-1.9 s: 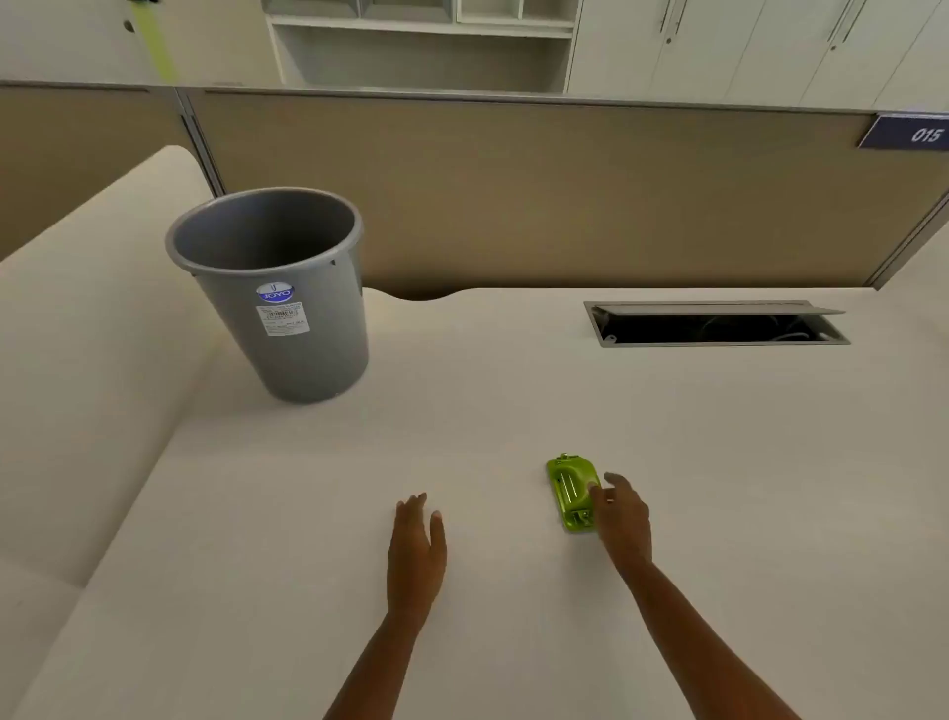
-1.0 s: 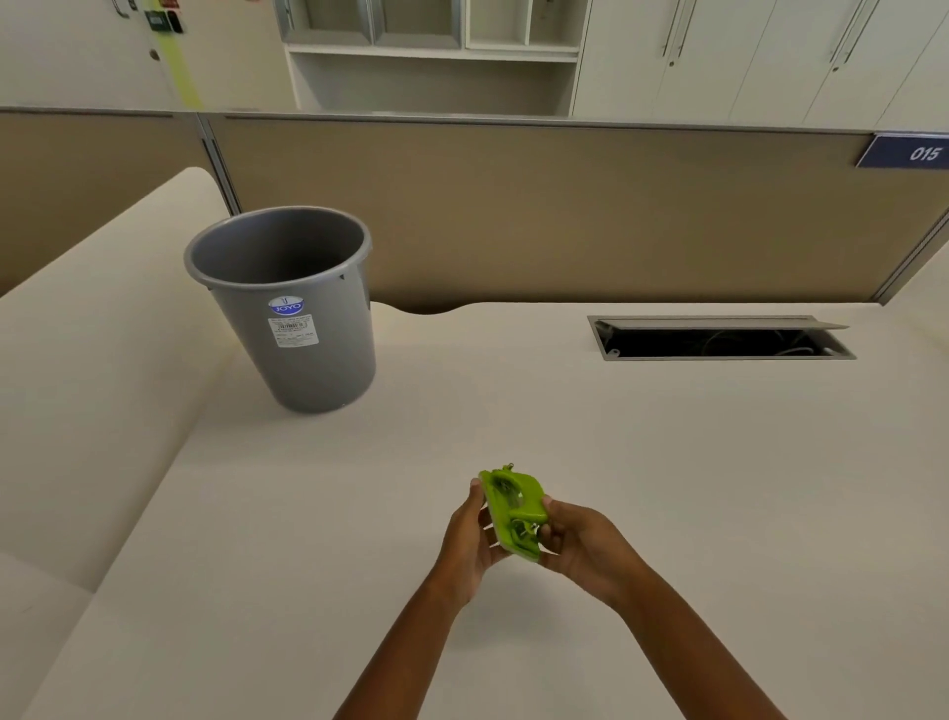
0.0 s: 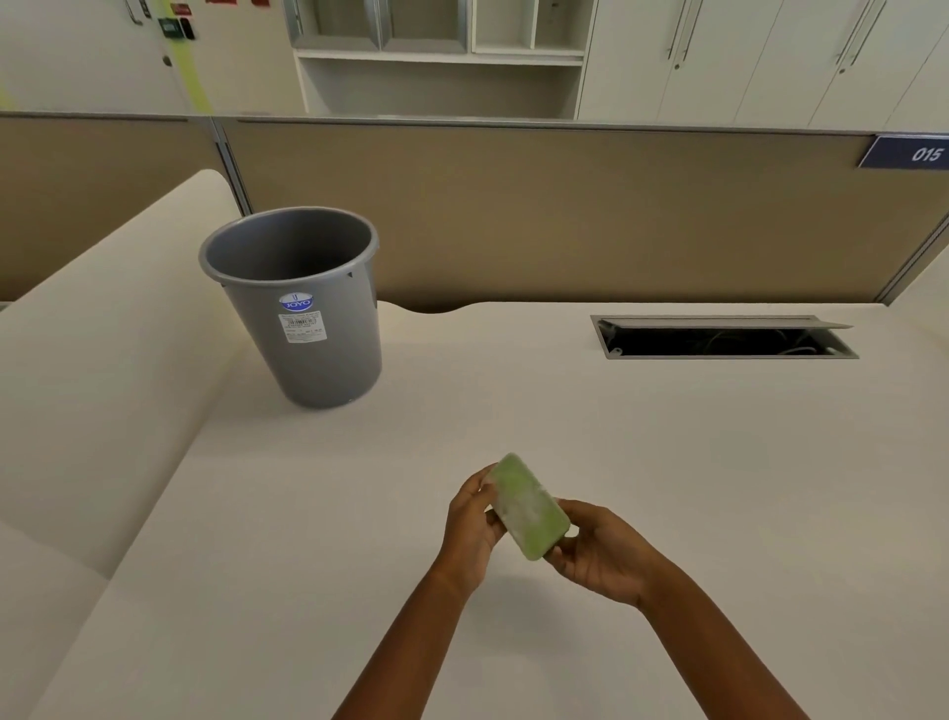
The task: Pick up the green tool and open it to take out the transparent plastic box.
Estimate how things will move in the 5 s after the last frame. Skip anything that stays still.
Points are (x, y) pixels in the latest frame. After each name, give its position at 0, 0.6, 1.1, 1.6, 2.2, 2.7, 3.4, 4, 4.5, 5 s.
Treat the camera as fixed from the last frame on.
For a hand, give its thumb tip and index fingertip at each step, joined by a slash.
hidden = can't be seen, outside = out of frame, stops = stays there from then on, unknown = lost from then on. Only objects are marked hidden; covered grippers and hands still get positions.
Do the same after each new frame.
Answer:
green hole punch: (529, 508) (519, 528) (517, 525) (521, 529) (516, 525) (485, 481) (488, 475) (516, 482) (514, 479) (509, 474)
left hand: (494, 480)/(510, 465) (478, 464)/(529, 486) (483, 474)/(534, 485) (490, 477)/(550, 506) (485, 473)/(542, 499) (439, 453)/(499, 451) (448, 443)/(502, 444) (483, 467)/(528, 467) stops
right hand: (543, 507)/(525, 511) (515, 502)/(515, 506) (514, 500)/(514, 508) (544, 472)/(536, 502) (541, 481)/(532, 497) (527, 496)/(511, 506) (530, 500)/(514, 506) (516, 463)/(513, 470) (516, 457)/(512, 465) (515, 457)/(508, 458)

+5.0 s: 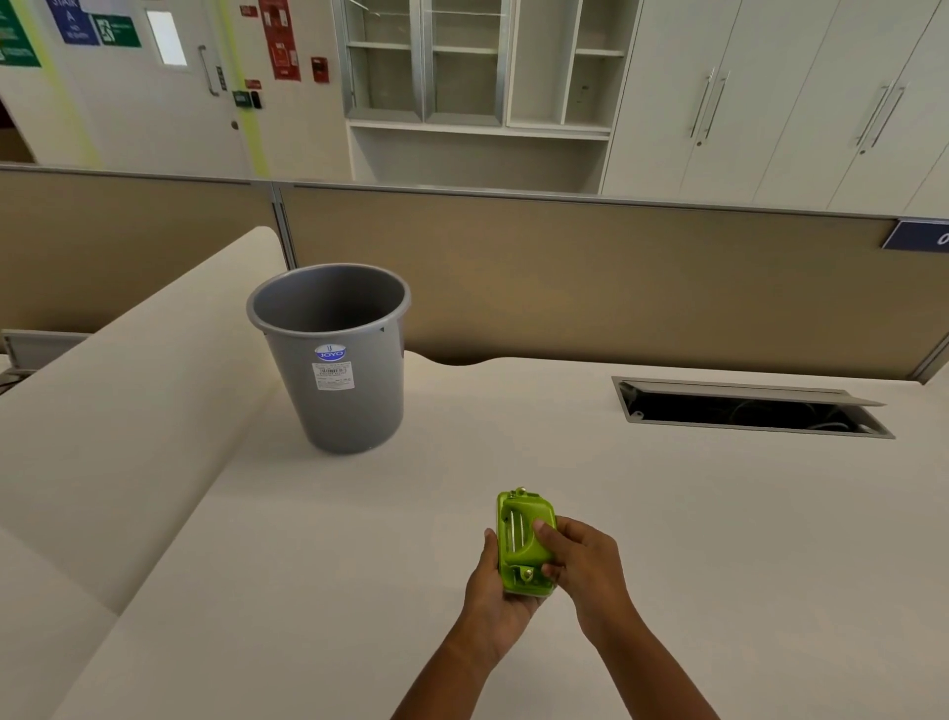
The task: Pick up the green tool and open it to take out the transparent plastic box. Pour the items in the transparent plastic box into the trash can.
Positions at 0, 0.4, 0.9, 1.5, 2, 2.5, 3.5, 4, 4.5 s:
green hole punch: (526, 542) (532, 530) (598, 554) (621, 597) (621, 580) stops
transparent plastic tray: hidden (516, 558) (504, 543) (503, 540) (505, 536) (498, 516) (412, 313) (357, 278) (339, 320)
white paper scraps: hidden hidden (504, 549) (505, 546) (508, 536) (500, 516) (412, 314) (358, 277) hidden
left hand: (495, 529)/(540, 533) (497, 521)/(543, 525) (478, 524)/(524, 529) (475, 523)/(522, 526) (476, 519)/(522, 519) (468, 502)/(506, 491) (332, 320)/(254, 297) (348, 330)/(267, 295) (345, 330)/(265, 294)
right hand: (533, 523)/(525, 524) (543, 513)/(534, 514) (605, 540)/(604, 551) (624, 585)/(625, 599) (609, 542)/(606, 546) (524, 544)/(513, 543) (436, 333)/(436, 331) (385, 287)/(390, 285) (350, 305)/(341, 301)

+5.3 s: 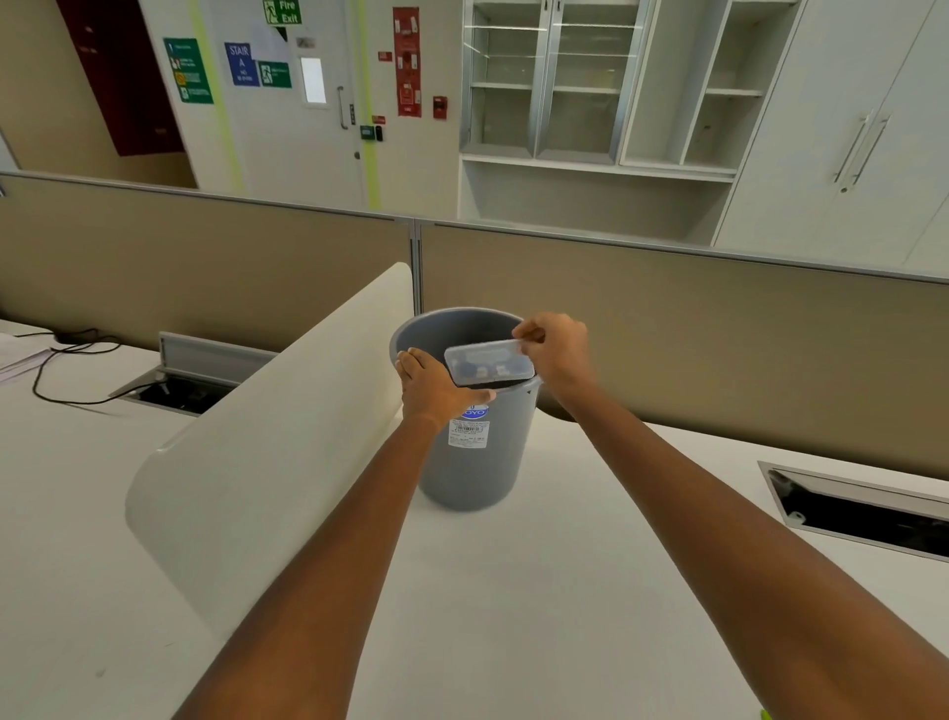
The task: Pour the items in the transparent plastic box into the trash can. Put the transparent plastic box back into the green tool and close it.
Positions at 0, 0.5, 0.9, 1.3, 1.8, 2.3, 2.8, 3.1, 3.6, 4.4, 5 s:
green hole punch: (765, 716) (765, 716) (765, 716) (765, 716) (765, 716) (765, 716) outside (679, 684) (650, 680) stops
transparent plastic tray: (488, 362) (510, 333) (508, 327) (519, 328) (577, 484) (610, 626) (625, 658) (638, 682) hidden hidden hidden
left hand: (491, 390)/(411, 342) (490, 390)/(412, 343) (490, 390)/(412, 343) (488, 388)/(412, 344) (522, 485)/(534, 480) (575, 576)/(621, 576) (593, 608)/(656, 640) (608, 631)/(670, 650) (631, 645)/(688, 659) (634, 643)/(690, 668) (637, 640)/(680, 637)
right hand: (529, 341)/(518, 331) (537, 370)/(535, 358) (546, 358)/(541, 343) (556, 361)/(551, 347) (594, 521)/(587, 511) (743, 696)/(746, 682) outside (715, 676)/(707, 668) (686, 673)/(678, 665) (709, 645)/(698, 686) (696, 669)/(688, 674)

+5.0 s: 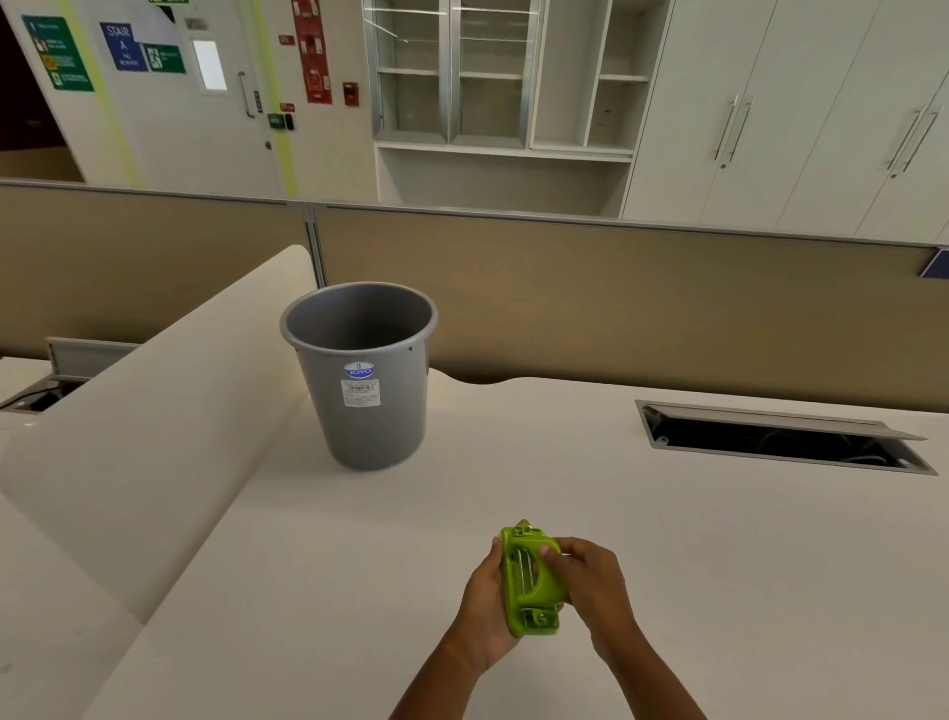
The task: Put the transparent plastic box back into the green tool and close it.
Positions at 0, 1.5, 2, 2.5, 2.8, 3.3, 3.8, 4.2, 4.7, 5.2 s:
green hole punch: (531, 579) (510, 556) (524, 564) (551, 556) (559, 561) (562, 564) (566, 571) (571, 577) (624, 607) (628, 621)
left hand: (505, 541)/(537, 531) (480, 516)/(517, 520) (494, 519)/(523, 531) (534, 567)/(557, 551) (540, 599)/(552, 575) (537, 597)/(553, 587) (543, 605)/(553, 602) (547, 613)/(561, 618) (500, 598)/(492, 564) (505, 664)/(478, 605)
right hand: (542, 548)/(534, 553) (542, 577)/(535, 583) (552, 581)/(541, 589) (558, 549)/(560, 563) (564, 556)/(567, 569) (564, 557)/(566, 572) (567, 568)/(571, 582) (573, 574)/(577, 591) (629, 606)/(634, 620) (632, 619)/(640, 636)

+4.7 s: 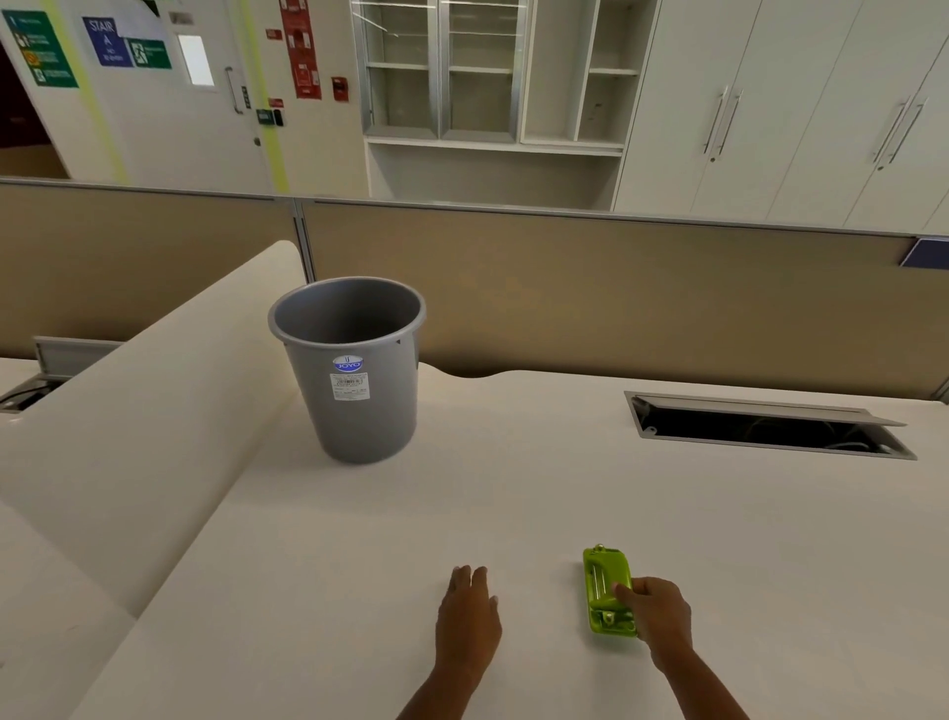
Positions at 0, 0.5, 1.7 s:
left hand: (488, 584)/(481, 552) (493, 649)/(468, 592) (480, 580)/(442, 525)
right hand: (615, 590)/(620, 604) (618, 602)/(625, 619) (525, 585)/(562, 538)

